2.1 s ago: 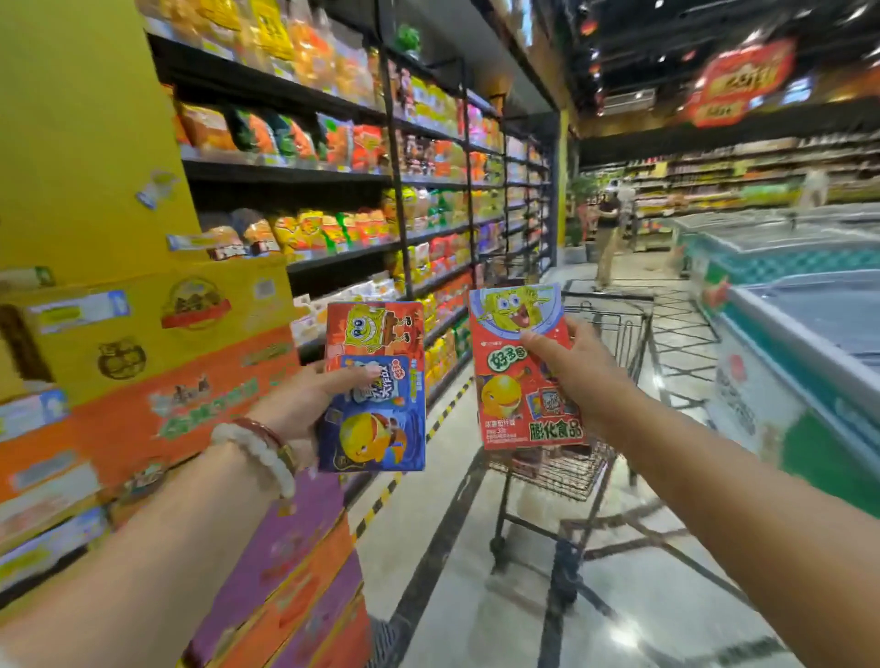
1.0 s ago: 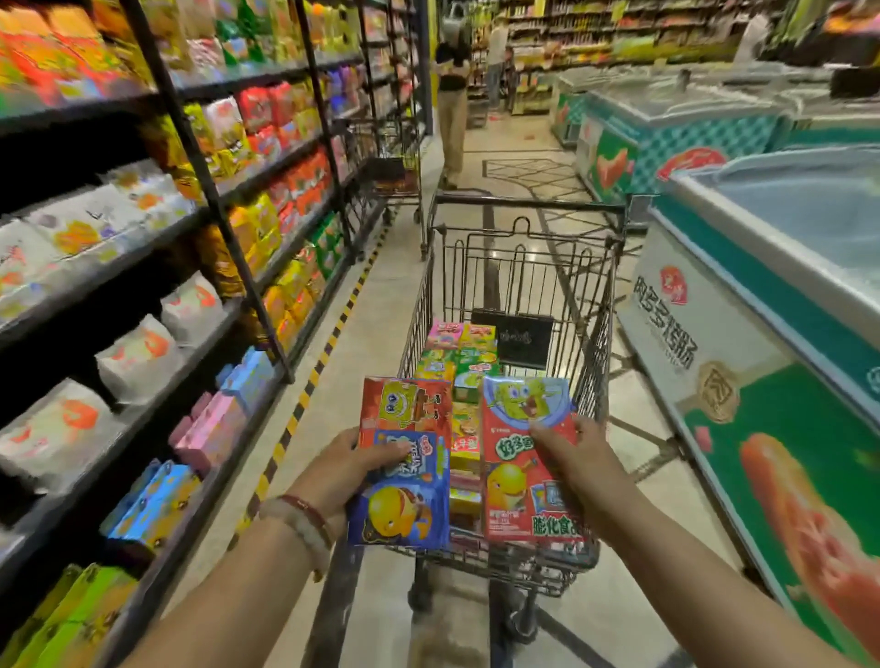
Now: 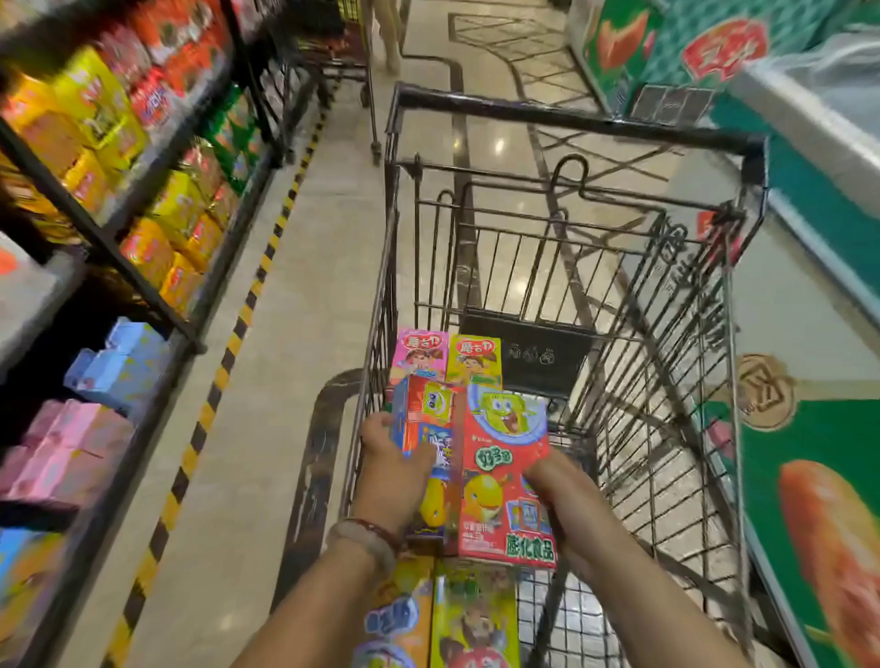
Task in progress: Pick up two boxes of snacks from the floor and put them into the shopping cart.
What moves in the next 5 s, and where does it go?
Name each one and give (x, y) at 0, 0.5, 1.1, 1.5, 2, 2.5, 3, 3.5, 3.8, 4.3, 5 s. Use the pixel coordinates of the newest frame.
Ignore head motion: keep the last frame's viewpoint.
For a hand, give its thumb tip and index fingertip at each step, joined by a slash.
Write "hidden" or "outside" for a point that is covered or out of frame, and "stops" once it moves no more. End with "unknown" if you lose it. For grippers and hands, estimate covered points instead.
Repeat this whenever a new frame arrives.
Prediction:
red and blue SpongeBob snack box: (424, 457) (420, 405) (437, 385) (419, 348) (419, 343) (424, 347) (424, 347) (424, 347) (424, 347) hidden hidden
red SpongeBob snack box: (506, 475) (504, 411) (503, 386) (478, 359) (479, 349) (485, 354) (485, 354) (485, 354) (485, 354) hidden hidden
left hand: (422, 441)/(396, 418) (461, 465)/(449, 443) (450, 462)/(463, 418) (434, 384)/(435, 348) (437, 426)/(431, 375) (448, 395)/(446, 354) (421, 324)/(437, 270) (131, 141)/outside unknown
right hand: (514, 472)/(497, 450) (520, 401)/(514, 394) (495, 407)/(517, 376) (471, 371)/(494, 345) (471, 359)/(497, 332) (479, 391)/(485, 353) (500, 337)/(488, 276) (542, 67)/outside unknown

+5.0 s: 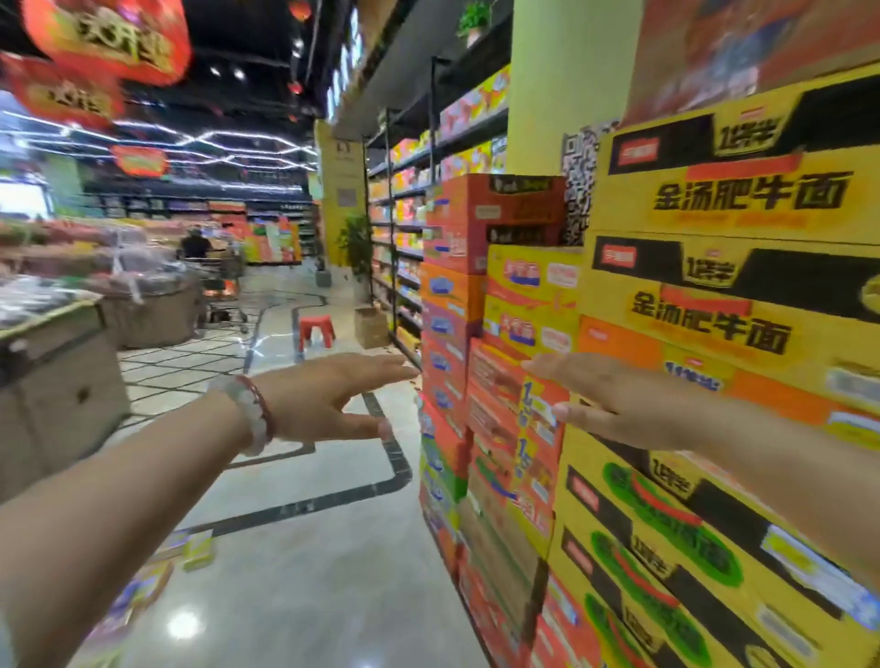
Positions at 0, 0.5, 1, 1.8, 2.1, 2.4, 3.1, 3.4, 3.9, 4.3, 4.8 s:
yellow-green mushroom biscuit box: hidden outside outside outside outside outside outside outside (29, 575) outside (61, 282)
left hand: (388, 428)/(425, 362) (189, 441)/(207, 389) (71, 419)/(91, 389) outside outside outside outside outside outside outside outside
right hand: (549, 402)/(519, 354) (290, 402)/(260, 376) (164, 395)/(147, 377) (23, 507)/(14, 513) (22, 611)/(7, 605) outside outside outside (17, 576)/(23, 561) outside (48, 277)/(63, 267)

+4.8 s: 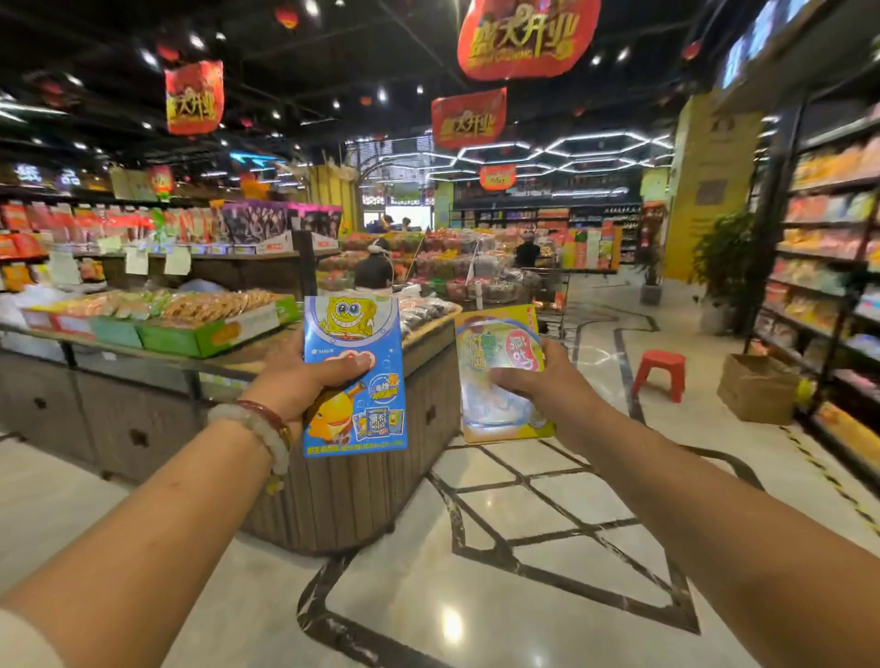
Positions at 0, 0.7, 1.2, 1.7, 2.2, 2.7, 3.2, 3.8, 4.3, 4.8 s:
blue SpongeBob snack box: (355, 375) (855, 410) hidden hidden hidden hidden hidden hidden hidden hidden
yellow-green mushroom biscuit box: (503, 375) outside hidden hidden hidden hidden hidden hidden hidden hidden
left hand: (371, 362)/(370, 340) outside unknown

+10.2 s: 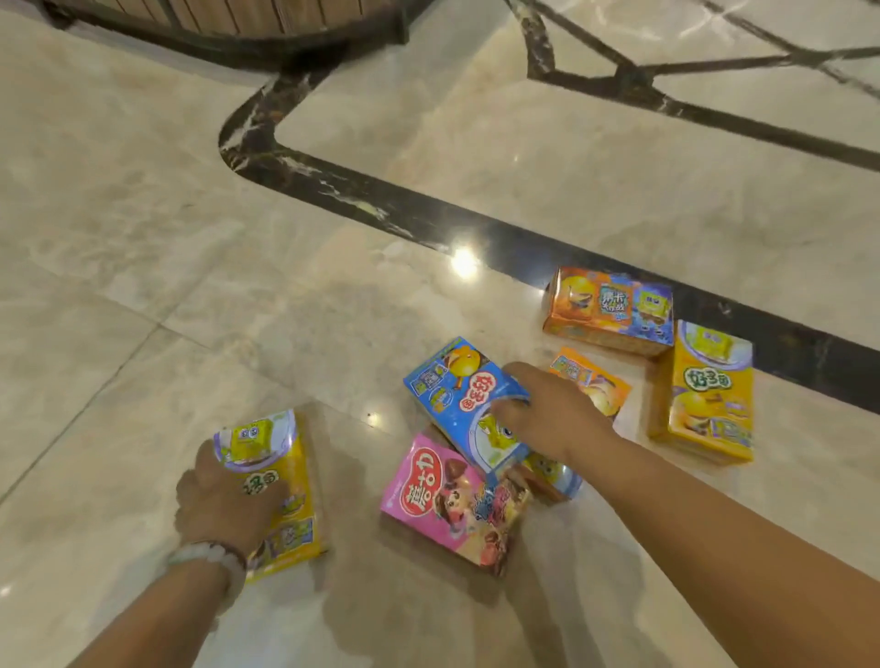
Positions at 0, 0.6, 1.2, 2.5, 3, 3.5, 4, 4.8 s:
yellow SpongeBob snack box: (268, 493) (280, 496) (222, 204) hidden hidden hidden hidden hidden
blue SpongeBob snack box: (470, 404) (464, 404) (565, 252) hidden hidden hidden hidden hidden
left hand: (293, 486)/(246, 453) (307, 481)/(275, 467) (252, 191)/(251, 164) unknown
right hand: (491, 397)/(502, 358) (466, 392)/(493, 356) (558, 266)/(537, 246) unknown

